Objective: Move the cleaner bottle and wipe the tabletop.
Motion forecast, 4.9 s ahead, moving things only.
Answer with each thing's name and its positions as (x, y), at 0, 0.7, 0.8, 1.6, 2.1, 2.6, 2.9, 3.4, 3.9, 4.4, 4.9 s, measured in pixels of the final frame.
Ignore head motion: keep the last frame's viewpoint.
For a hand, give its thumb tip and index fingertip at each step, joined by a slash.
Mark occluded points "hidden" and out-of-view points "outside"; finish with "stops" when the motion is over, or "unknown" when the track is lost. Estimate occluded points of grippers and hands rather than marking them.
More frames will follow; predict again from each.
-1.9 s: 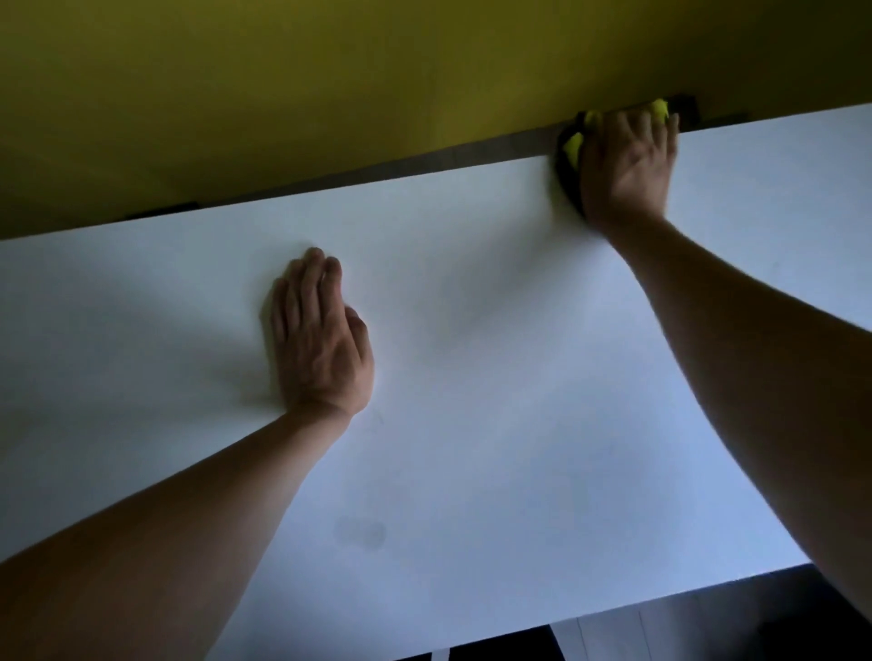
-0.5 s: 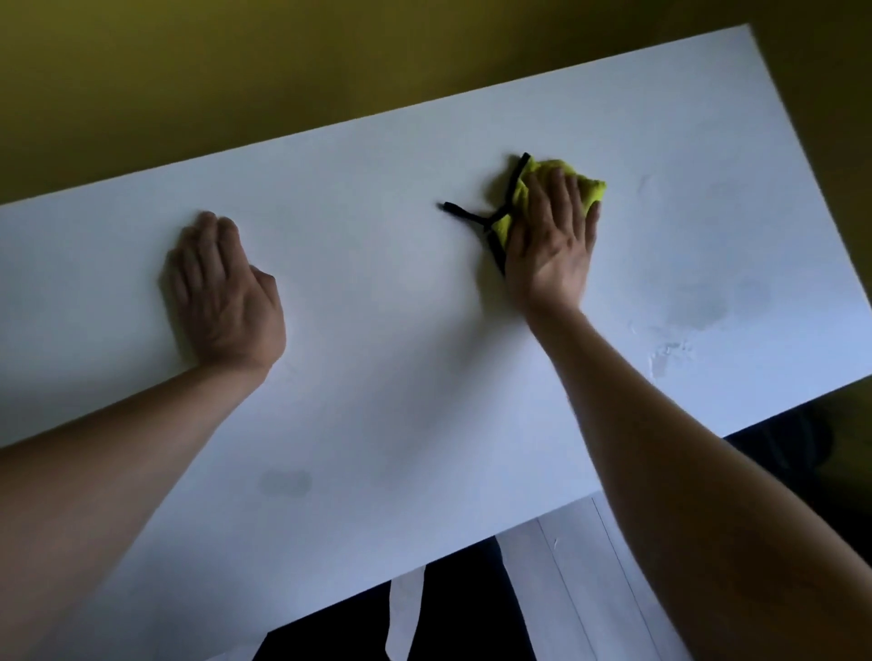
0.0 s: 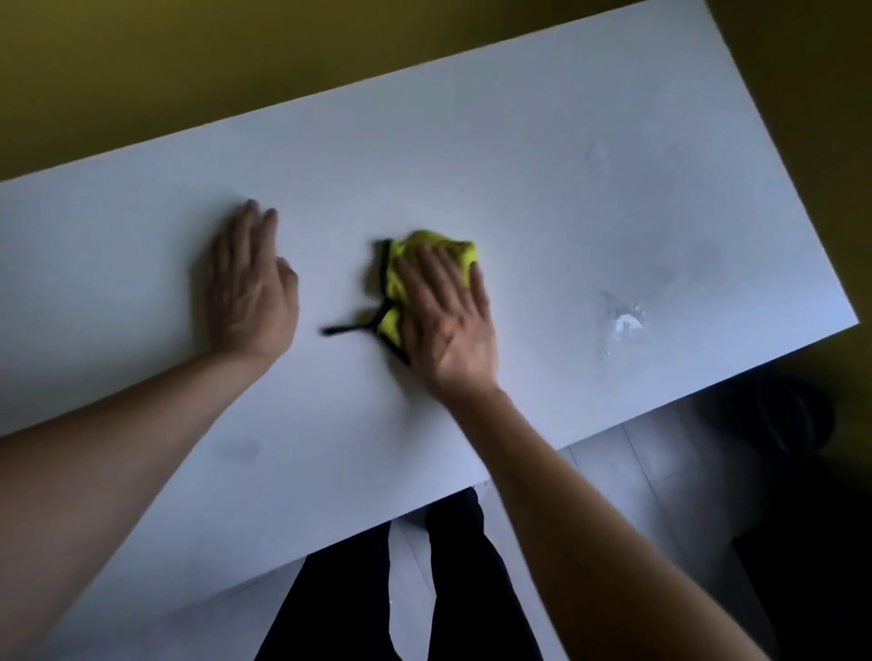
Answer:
yellow cleaning cloth with black trim: (425, 284) (623, 279) (656, 271) (672, 295) (638, 265) (465, 274) (647, 180) (495, 194) (473, 157) (584, 80) (415, 89)
left hand: (273, 262)/(265, 214) (412, 286)/(407, 247) (413, 285)/(407, 246) (412, 286)/(406, 246) (410, 288)/(407, 246) (405, 290)/(399, 246) (403, 289)/(401, 248) (405, 287)/(403, 244) (407, 288)/(404, 244) (421, 229)/(415, 192) (450, 188)/(415, 155)
right hand: (404, 306)/(411, 255) (600, 295)/(609, 252) (637, 284)/(648, 243) (639, 314)/(665, 268) (616, 281)/(625, 234) (447, 296)/(442, 256) (622, 186)/(634, 157) (486, 209)/(481, 170) (455, 178)/(457, 138) (569, 93)/(575, 65) (407, 106)/(391, 75)

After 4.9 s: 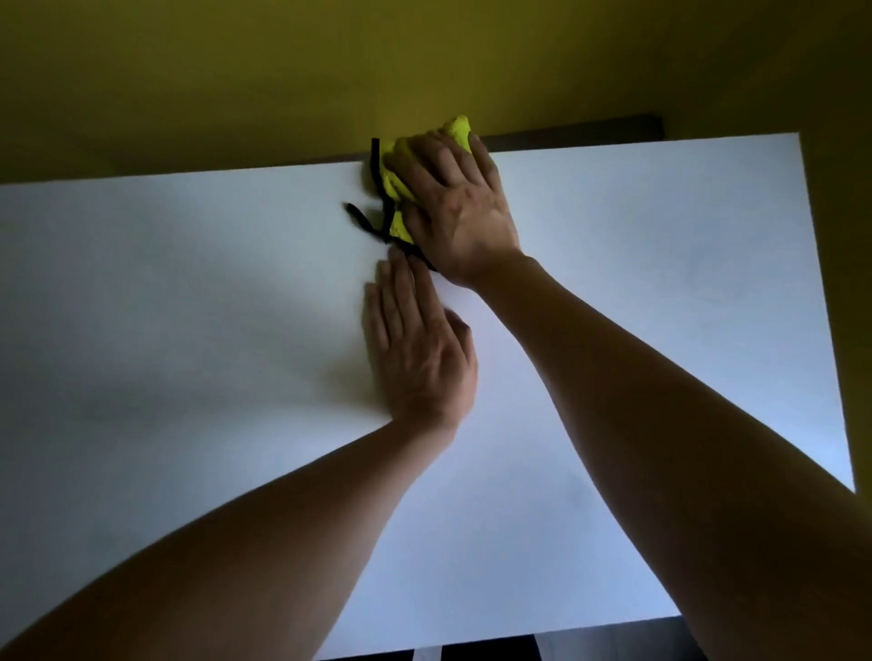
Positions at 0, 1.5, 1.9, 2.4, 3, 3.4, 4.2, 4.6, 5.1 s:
yellow cleaning cloth with black trim: (424, 183) (608, 166) (758, 179) (631, 234) (619, 293) (781, 291) (668, 401) (832, 436) (661, 504)
left hand: (432, 309)/(400, 263) (439, 312)/(407, 257) (551, 321)/(546, 265) (547, 327)/(551, 271) (543, 320)/(539, 265) (546, 321)/(544, 263) (549, 319)/(545, 264) (563, 331)/(568, 285) (586, 420)/(606, 372)
right hand: (409, 202)/(401, 159) (584, 181)/(586, 156) (735, 186)/(749, 138) (615, 255)/(622, 202) (595, 314)/(605, 259) (746, 305)/(778, 259) (636, 423)/(667, 370) (801, 449)/(832, 400) (641, 530)/(663, 473)

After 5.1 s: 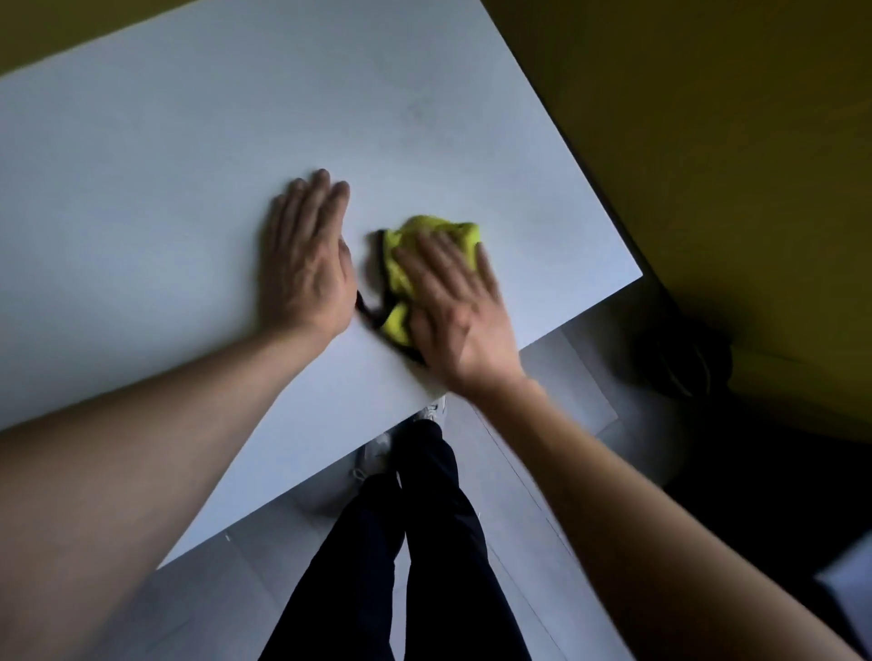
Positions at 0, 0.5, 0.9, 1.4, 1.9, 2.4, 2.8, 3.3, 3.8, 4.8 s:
yellow cleaning cloth with black trim: (425, 275) (461, 293) (568, 222) (494, 67) outside (459, 11) outside outside (546, 153) (541, 136)
left hand: (330, 232)/(334, 184) (333, 233)/(335, 183) (332, 233)/(334, 185) (362, 110)/(354, 75) (370, 72)/(359, 24) (370, 69)/(356, 16) (366, 71)/(354, 15) (368, 70)/(355, 13) stops
right hand: (419, 306)/(415, 247) (439, 324)/(450, 265) (546, 242)/(570, 193) (475, 82)/(494, 38) outside (468, 0)/(480, 6) outside outside (548, 154)/(565, 142) (538, 134)/(558, 132)

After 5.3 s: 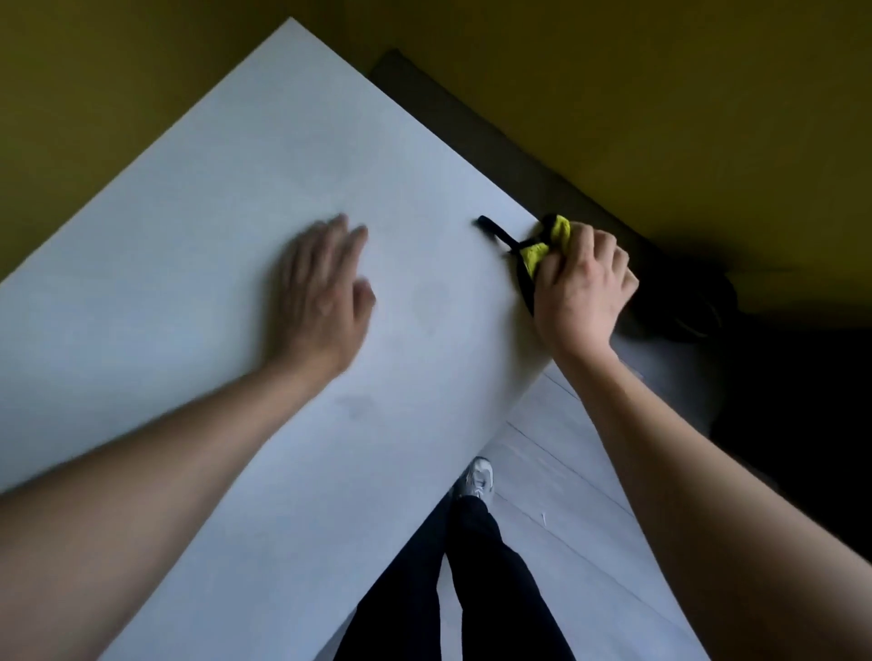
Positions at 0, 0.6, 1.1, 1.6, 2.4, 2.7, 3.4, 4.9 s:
yellow cleaning cloth with black trim: (552, 255) (580, 288) (538, 336) (497, 386) (439, 465) (527, 347) (389, 526) (364, 558)
left hand: (356, 279)/(354, 229) (353, 389)/(354, 327) (352, 390)/(355, 326) (353, 389)/(358, 326) (356, 389)/(359, 326) (355, 386)/(360, 324) (355, 390)/(360, 325) (218, 597)/(229, 533)
right hand: (558, 258)/(570, 238) (583, 297)/(630, 282) (536, 336)/(591, 332) (495, 391)/(547, 382) (434, 474)/(487, 457) (531, 353)/(583, 344) (380, 538)/(437, 517) (355, 574)/(412, 555)

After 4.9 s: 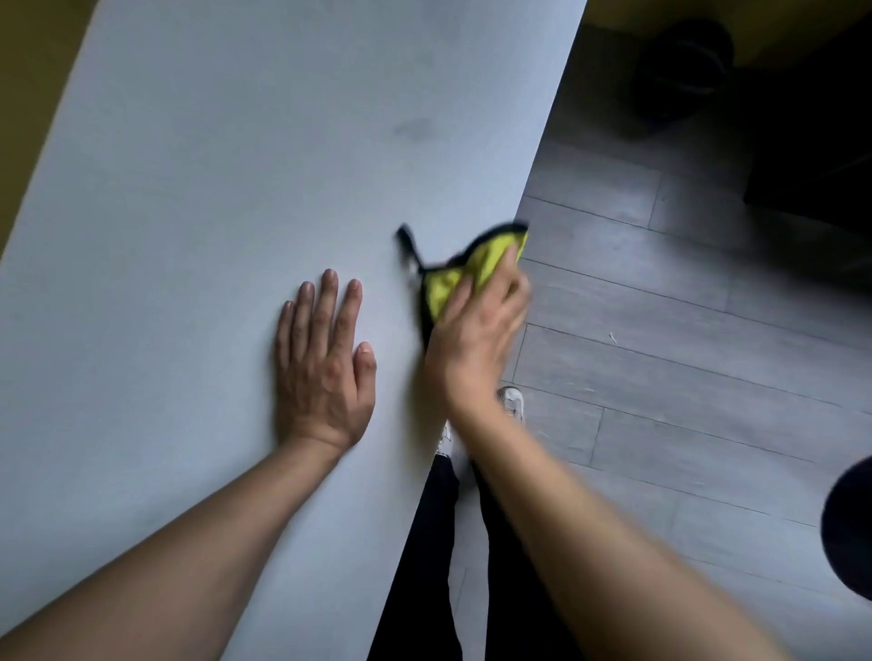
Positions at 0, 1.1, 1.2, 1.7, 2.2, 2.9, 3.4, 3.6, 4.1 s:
yellow cleaning cloth with black trim: (471, 270) (484, 231) (495, 196) (422, 409) (464, 284) (450, 329) (367, 575) (406, 456) (350, 629)
left hand: (359, 341)/(345, 282) (351, 348)/(345, 281) (349, 348)/(344, 283) (304, 532)/(286, 472) (299, 533)/(283, 472) (300, 531)/(285, 472) (296, 536)/(284, 476) (296, 538)/(286, 476) outside/(208, 656)
right hand: (470, 279)/(513, 253) (485, 233)/(534, 206) (496, 198)/(546, 170) (416, 420)/(466, 387) (465, 288)/(514, 261) (447, 340)/(494, 311) (362, 592)/(408, 547) (407, 470)/(453, 438) (346, 645)/(391, 605)

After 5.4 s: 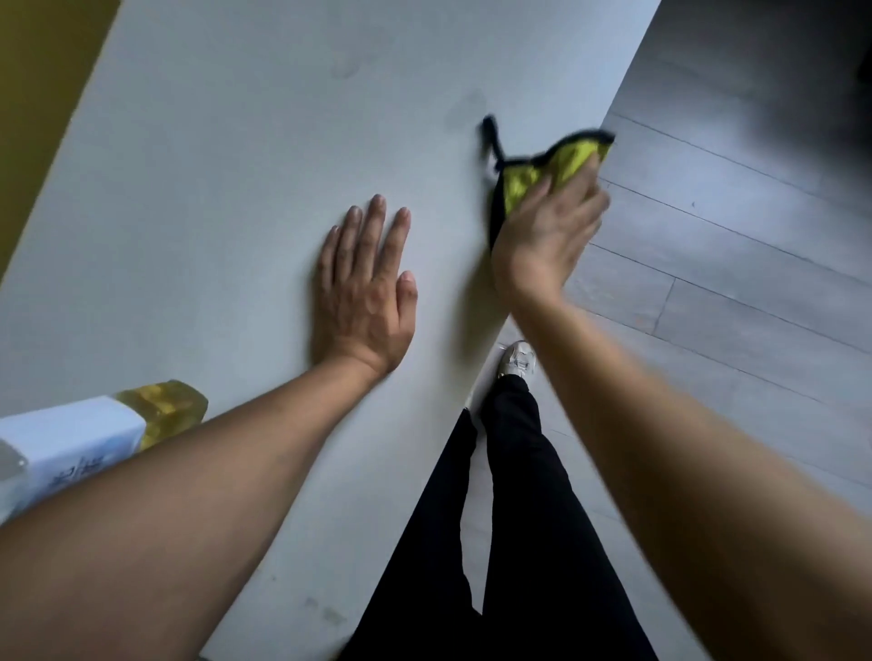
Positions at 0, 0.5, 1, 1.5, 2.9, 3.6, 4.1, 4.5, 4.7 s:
yellow cleaning cloth with black trim: (548, 176) (521, 225) (528, 218) (454, 366) (402, 473) (407, 464) (314, 656) outside outside
left hand: (402, 271)/(394, 209) (394, 308)/(387, 249) (326, 470)/(320, 410) (328, 468)/(319, 411) (216, 566)/(207, 507) (218, 560)/(206, 505) (217, 561)/(208, 500) (230, 588)/(211, 527) (267, 659)/(236, 595)
right hand: (546, 180)/(595, 163) (526, 227)/(579, 208) (530, 222)/(581, 201) (455, 371)/(506, 351) (399, 488)/(447, 460) (408, 478)/(451, 455) (313, 660)/(364, 628) (341, 656)/(373, 635) outside/(348, 604)

